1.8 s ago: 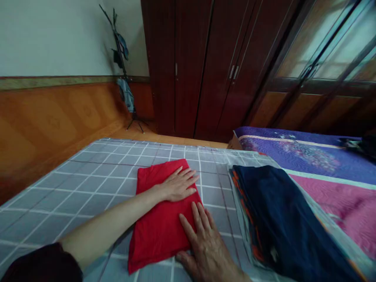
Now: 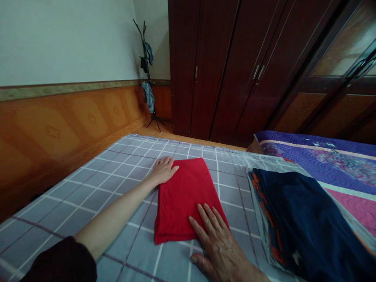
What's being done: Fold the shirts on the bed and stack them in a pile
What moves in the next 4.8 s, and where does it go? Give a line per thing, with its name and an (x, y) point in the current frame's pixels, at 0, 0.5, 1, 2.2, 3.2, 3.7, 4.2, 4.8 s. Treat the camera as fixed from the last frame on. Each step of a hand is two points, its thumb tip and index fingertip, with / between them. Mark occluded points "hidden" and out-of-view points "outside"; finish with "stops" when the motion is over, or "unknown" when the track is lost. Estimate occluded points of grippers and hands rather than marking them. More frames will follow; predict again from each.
red shirt: (186, 198) (186, 197) (190, 197) (190, 197) (190, 197) (190, 197) (194, 190) (193, 194)
left hand: (179, 168)/(176, 161) (162, 162)/(163, 163) (190, 179)/(192, 168) (195, 243)/(201, 205) (197, 166)/(197, 158) (186, 193)/(189, 175) (168, 173)/(165, 163) (166, 173)/(165, 163)
right hand: (194, 258)/(188, 220) (195, 257)/(189, 220) (196, 254)/(194, 215) (198, 241)/(210, 206) (200, 244)/(193, 229) (201, 241)/(194, 230) (217, 222)/(218, 201) (219, 221)/(217, 213)

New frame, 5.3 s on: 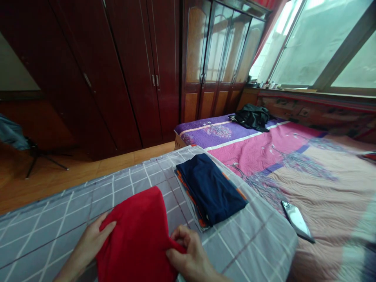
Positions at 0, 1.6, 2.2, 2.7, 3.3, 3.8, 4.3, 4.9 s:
red shirt: (137, 237) (208, 182) (200, 178) stops
right hand: (168, 253)/(171, 247) (231, 189)/(238, 197) (212, 171)/(213, 164) (201, 166)/(202, 158) (178, 174)/(182, 163) (186, 164)/(191, 154) (197, 155)/(198, 155) (231, 188)/(229, 183)

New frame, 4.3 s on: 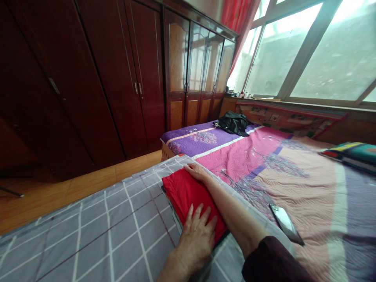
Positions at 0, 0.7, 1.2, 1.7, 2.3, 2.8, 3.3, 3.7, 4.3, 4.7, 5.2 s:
red shirt: (191, 197) (191, 197) (188, 211) (184, 229) outside hidden hidden hidden hidden hidden hidden
left hand: (216, 232)/(218, 218) (217, 233)/(219, 220) outside/(179, 281) outside outside unknown
right hand: (185, 166)/(186, 165) (223, 201)/(220, 195) unknown

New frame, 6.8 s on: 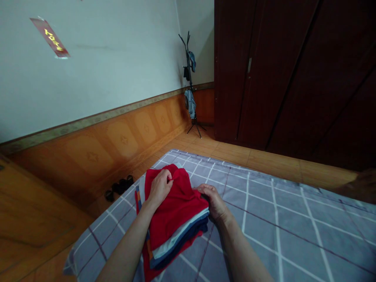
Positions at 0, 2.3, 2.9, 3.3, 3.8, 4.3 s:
red shirt: (174, 204) (165, 216) (164, 216) (161, 238) (158, 253) (151, 259)
pale blue shirt: (181, 232) (181, 232) (181, 232) (181, 232) (173, 186) (177, 190)
left hand: (169, 180)/(171, 180) (175, 164)/(172, 162) (169, 161)/(170, 164) (193, 192)/(194, 195) (187, 206)/(186, 210) (176, 223)/(183, 199)
right hand: (197, 191)/(197, 192) (200, 186)/(197, 181) (200, 186)/(197, 181) (202, 182)/(199, 177) (192, 189)/(193, 192) (200, 183)/(200, 187)

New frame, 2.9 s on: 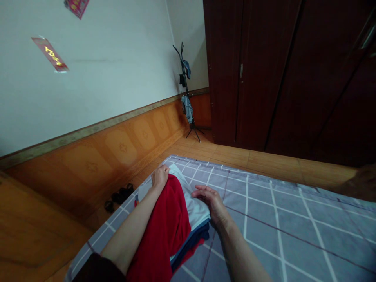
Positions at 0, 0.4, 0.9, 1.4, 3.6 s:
red shirt: (164, 226) (161, 249) (158, 265) (151, 272) (155, 235)
pale blue shirt: (194, 207) (194, 207) (172, 193) (175, 197) (174, 257)
left hand: (168, 168)/(169, 171) (192, 199)/(193, 202) (186, 214)/(186, 218) (176, 232)/(182, 207) (170, 177)/(169, 178)
right hand: (199, 192)/(196, 187) (200, 187)/(197, 183) (191, 196)/(192, 198) (198, 189)/(199, 193) (193, 194)/(193, 194)

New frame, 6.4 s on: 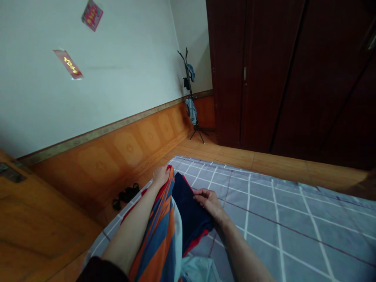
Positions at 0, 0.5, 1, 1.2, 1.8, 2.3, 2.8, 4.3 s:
red shirt: (130, 213) (130, 220) (130, 219) (130, 218) (133, 217) (140, 210) (136, 215) hidden
navy blue shirt: (191, 213) (191, 213) (191, 213) (191, 213) (191, 213) (192, 201) (187, 201) hidden
orange and blue striped shirt: (157, 231) (162, 223) (162, 223) (163, 223) (164, 223) (165, 233) (163, 241) hidden
left hand: (175, 170)/(173, 167) (174, 171)/(172, 169) (174, 173)/(174, 171) (176, 177)/(175, 177) (174, 180)/(173, 183) (185, 197)/(193, 199) (184, 202)/(187, 205) unknown

